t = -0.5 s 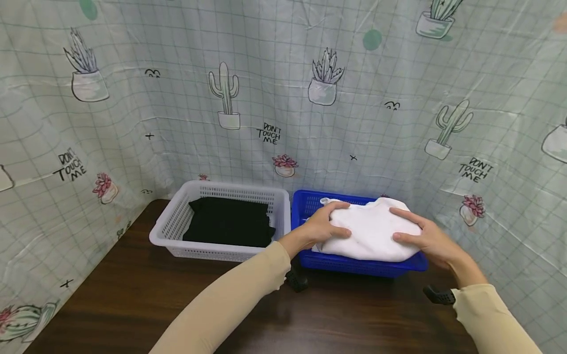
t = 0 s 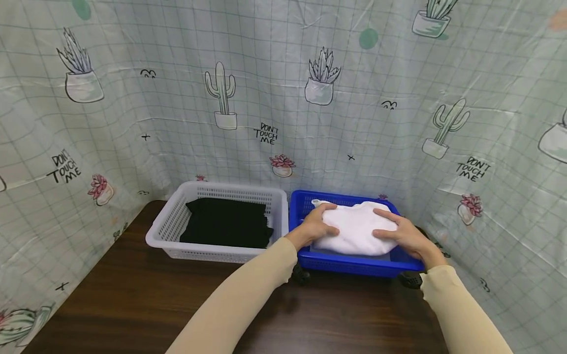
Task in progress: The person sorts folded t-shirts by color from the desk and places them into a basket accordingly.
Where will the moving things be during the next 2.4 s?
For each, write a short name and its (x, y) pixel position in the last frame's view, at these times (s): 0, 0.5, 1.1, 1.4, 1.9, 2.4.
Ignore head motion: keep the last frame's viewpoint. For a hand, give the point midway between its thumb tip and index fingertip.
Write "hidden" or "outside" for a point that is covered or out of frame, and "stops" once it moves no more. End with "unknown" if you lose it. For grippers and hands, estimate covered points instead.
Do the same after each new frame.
left hand: (339, 218) (336, 218) (332, 222) (332, 224) (330, 226) unknown
right hand: (374, 221) (368, 222) (367, 225) (367, 228) (366, 233) unknown

